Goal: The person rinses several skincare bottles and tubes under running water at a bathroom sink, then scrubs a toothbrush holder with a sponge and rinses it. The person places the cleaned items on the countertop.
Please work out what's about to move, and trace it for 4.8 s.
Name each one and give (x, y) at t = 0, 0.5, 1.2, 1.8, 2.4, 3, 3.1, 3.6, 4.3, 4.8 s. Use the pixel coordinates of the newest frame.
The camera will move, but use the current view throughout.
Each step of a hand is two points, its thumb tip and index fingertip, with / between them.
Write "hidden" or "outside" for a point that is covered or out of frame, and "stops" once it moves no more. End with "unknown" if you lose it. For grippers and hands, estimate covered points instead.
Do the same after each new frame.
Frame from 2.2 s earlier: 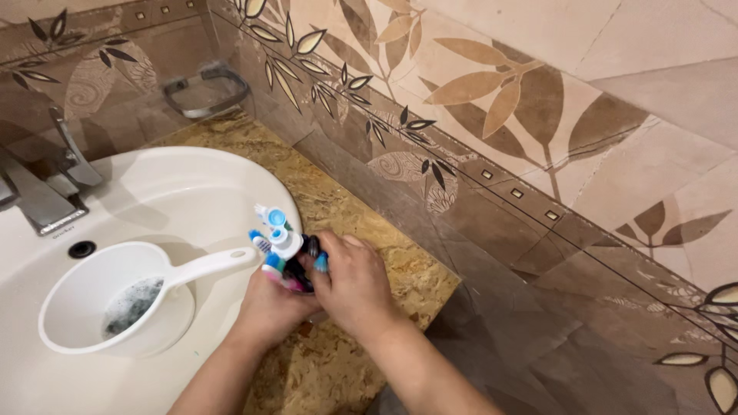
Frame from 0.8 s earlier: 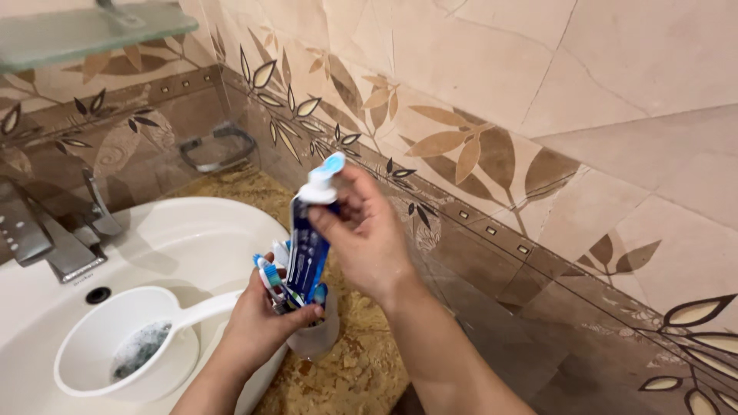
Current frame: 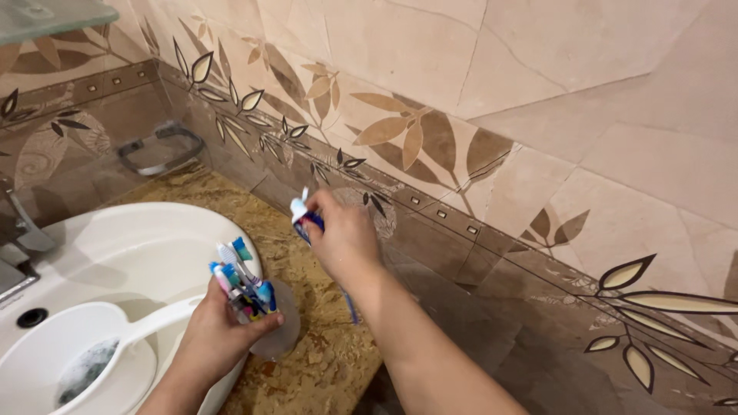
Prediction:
blue toothpaste tube: (314, 233) (286, 271) stops
yellow children's toothbrush: (264, 299) (266, 297) (260, 293) (274, 277) (278, 250) (286, 276) (285, 279) (288, 287) (294, 305) (294, 305)
purple and white toothbrush: (247, 263) (253, 266) (264, 258) (266, 268) (251, 276) (256, 283) (255, 283) (252, 277) (294, 235) (302, 282)
black and yellow toothbrush: (249, 303) (257, 303) (261, 315) (261, 308) (253, 302) stops
pink and white toothbrush: (228, 287) (238, 287) (245, 306) (247, 312) (245, 313) stops
light blue and white toothbrush: (232, 263) (239, 266) (253, 268) (247, 272) (229, 271) (227, 274) (226, 274) (229, 268) (226, 281) (227, 280)
dark blue and white toothbrush: (220, 274) (228, 274) (231, 284) (226, 283) (227, 285) (227, 294) (227, 293) (229, 288) (226, 296) (225, 294)
left hand: (281, 315)/(244, 273) (283, 319)/(248, 280) (287, 326)/(265, 289) (287, 326)/(270, 291) (285, 322)/(264, 288) (284, 328)/(264, 284) (284, 328)/(267, 286) (281, 329)/(271, 299) (284, 330)/(266, 281) (283, 329)/(264, 280)
right hand: (308, 223)/(311, 205) (301, 255)/(290, 239) (273, 299)/(270, 287) (282, 281)/(280, 267) (293, 213)/(289, 193) (294, 289)/(292, 265) (296, 291)/(293, 269) (265, 298)/(256, 276) (293, 246)/(294, 227) (313, 291)/(301, 277)

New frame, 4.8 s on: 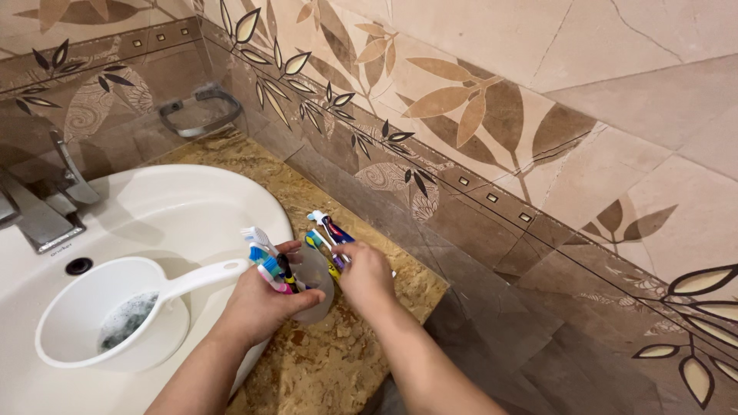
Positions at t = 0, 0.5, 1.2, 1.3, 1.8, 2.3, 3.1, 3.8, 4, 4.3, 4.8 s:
clear plastic toothbrush cup: (309, 288) (306, 305) (313, 306) (313, 307) (308, 284) (309, 286) (309, 286) (301, 288) (302, 283) stops
black and yellow toothbrush: (287, 271) (286, 262) (306, 246) (309, 246) (348, 211) (338, 232) hidden hidden (335, 270) stops
pink and white toothbrush: (278, 282) (279, 277) (296, 271) (298, 278) (287, 279) (285, 284) (286, 283) (305, 253) (331, 217) (365, 192) (327, 260)
dark blue and white toothbrush: (262, 258) (264, 253) (277, 249) (275, 256) (261, 267) (262, 272) (260, 270) (266, 273) stops
right hand: (346, 262)/(335, 247) (298, 278)/(282, 255) (304, 241)/(307, 229) (305, 238)/(311, 228) (341, 187)/(345, 169) (335, 240)/(340, 215) (317, 248)/(314, 237) (300, 240)/(301, 239) (336, 195)/(327, 196) (356, 198)/(356, 191) (351, 272)/(334, 255)

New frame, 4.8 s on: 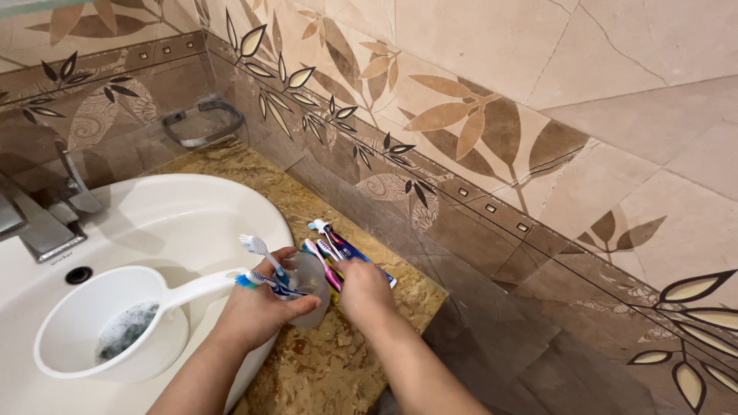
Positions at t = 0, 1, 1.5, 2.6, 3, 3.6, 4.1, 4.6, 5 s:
clear plastic toothbrush cup: (303, 292) (300, 295) (302, 293) (303, 294) (303, 295) (302, 294) (296, 272) (301, 294) (298, 295)
pink and white toothbrush: (329, 271) (334, 278) (338, 284) stops
light blue and white toothbrush: (273, 263) (307, 228) (335, 217) (339, 214) (377, 214) (319, 269) stops
dark blue and white toothbrush: (269, 284) (274, 295) (273, 292) (280, 299) (280, 301) (279, 298) (276, 298) (350, 206) (332, 246)
left hand: (317, 304)/(294, 253) (314, 306)/(293, 253) (313, 307)/(295, 251) (313, 308)/(294, 250) (313, 309)/(294, 252) (314, 310)/(295, 251) (290, 310)/(295, 251) (315, 311)/(296, 252) (312, 313)/(293, 253)
right hand: (351, 283)/(334, 266) (311, 228)/(313, 221) (358, 214)/(356, 212) (332, 211)/(340, 204) (369, 219)/(372, 207) (334, 278)/(322, 263) (279, 320)/(273, 293) (332, 207)/(329, 191) (338, 257)/(338, 242)

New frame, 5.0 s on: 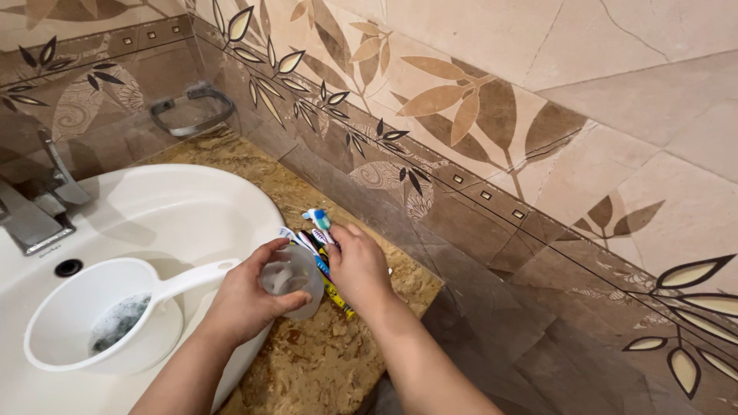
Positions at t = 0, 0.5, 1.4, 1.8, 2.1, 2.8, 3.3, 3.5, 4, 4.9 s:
clear plastic toothbrush cup: (292, 281) (293, 282) (176, 295) (73, 363) outside outside (7, 372) (16, 375) (24, 395) (19, 380)
dark blue and white toothbrush: (326, 233) (339, 238) (360, 246) stops
dark green scouring sponge: (118, 324) (118, 324) (118, 324) (118, 324) (118, 324) (105, 337) (127, 338) (122, 340) outside (13, 377)
left hand: (306, 299)/(285, 239) (306, 302)/(279, 236) (191, 324)/(146, 299) (5, 385)/(86, 355) outside outside outside outside/(3, 369) outside/(12, 381) outside
right hand: (331, 243)/(331, 228) (304, 246)/(307, 232) (195, 273)/(170, 248) (82, 339)/(48, 320) (62, 330)/(35, 322) (118, 328)/(88, 337) (135, 344)/(125, 341) (125, 337)/(122, 342) outside outside

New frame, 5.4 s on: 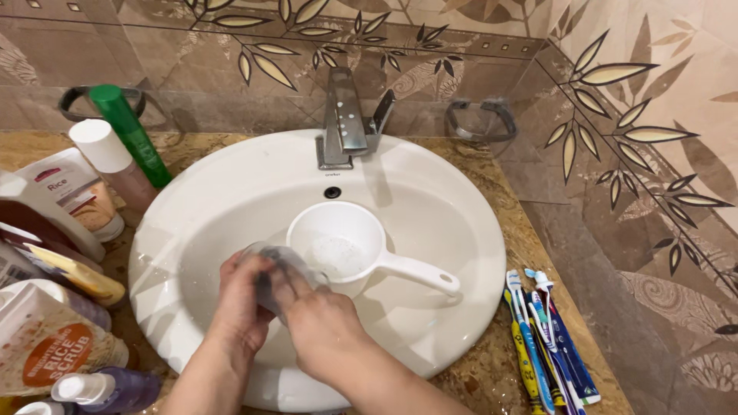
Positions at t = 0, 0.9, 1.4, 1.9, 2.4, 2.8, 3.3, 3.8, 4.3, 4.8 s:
clear plastic toothbrush cup: (284, 274) (282, 262) (271, 257) (279, 255) (286, 259) (287, 241) (286, 244) (282, 261) (288, 257) (282, 254)
dark green scouring sponge: (269, 271) (275, 268) (283, 276) (277, 259) (274, 258) (278, 253) (293, 251) (327, 262) (280, 260) (267, 247)
left hand: (264, 257)/(266, 251) (252, 237)/(263, 240) (248, 236)/(266, 237) (236, 227)/(261, 222) (251, 240)/(276, 231) (247, 216)/(267, 217) (253, 224)/(272, 222) (243, 232)/(277, 232) (244, 226)/(274, 236) (239, 225)/(287, 225)
right hand: (309, 337)/(283, 272) (268, 296)/(293, 287) (287, 300)/(279, 276) (308, 303)/(284, 277) (304, 314)/(277, 238) (295, 277)/(285, 242) (297, 286)/(297, 241) (325, 275)/(331, 236) (288, 298)/(273, 277) (284, 268)/(285, 226)

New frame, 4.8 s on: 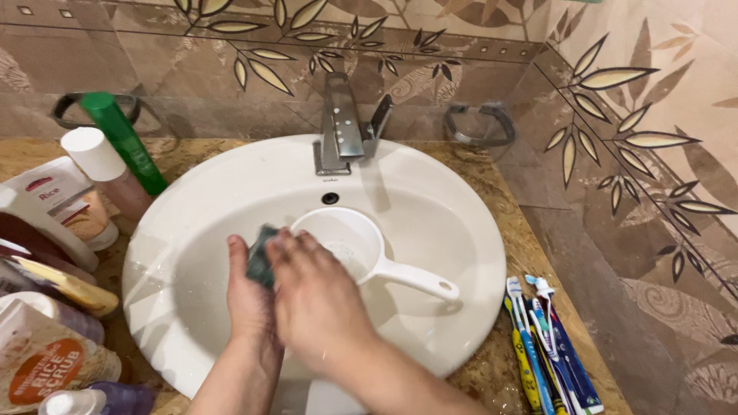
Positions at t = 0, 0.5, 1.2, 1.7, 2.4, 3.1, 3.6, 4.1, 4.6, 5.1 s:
clear plastic toothbrush cup: (278, 264) (271, 260) (283, 278) (286, 287) (279, 280) (295, 273) (282, 258) (307, 278) (300, 281) (279, 258)
dark green scouring sponge: (262, 257) (275, 245) (309, 257) (316, 269) (294, 284) (274, 263) (308, 271) (322, 246) (314, 237) (302, 239)
left hand: (233, 235)/(283, 234) (241, 233)/(272, 234) (246, 233)/(284, 243) (256, 272)/(285, 261) (240, 262)/(264, 256) (262, 242)/(272, 235) (240, 247)/(245, 227) (342, 312)/(302, 240) (279, 244)/(311, 248) (247, 244)/(288, 238)
right hand: (278, 280)/(280, 237) (276, 266)/(290, 226) (325, 279)/(308, 247) (327, 258)/(334, 263) (312, 300)/(297, 286) (306, 334)/(276, 269) (290, 289)/(299, 270) (298, 248)/(309, 238) (312, 249)/(313, 229) (293, 260)/(304, 225)

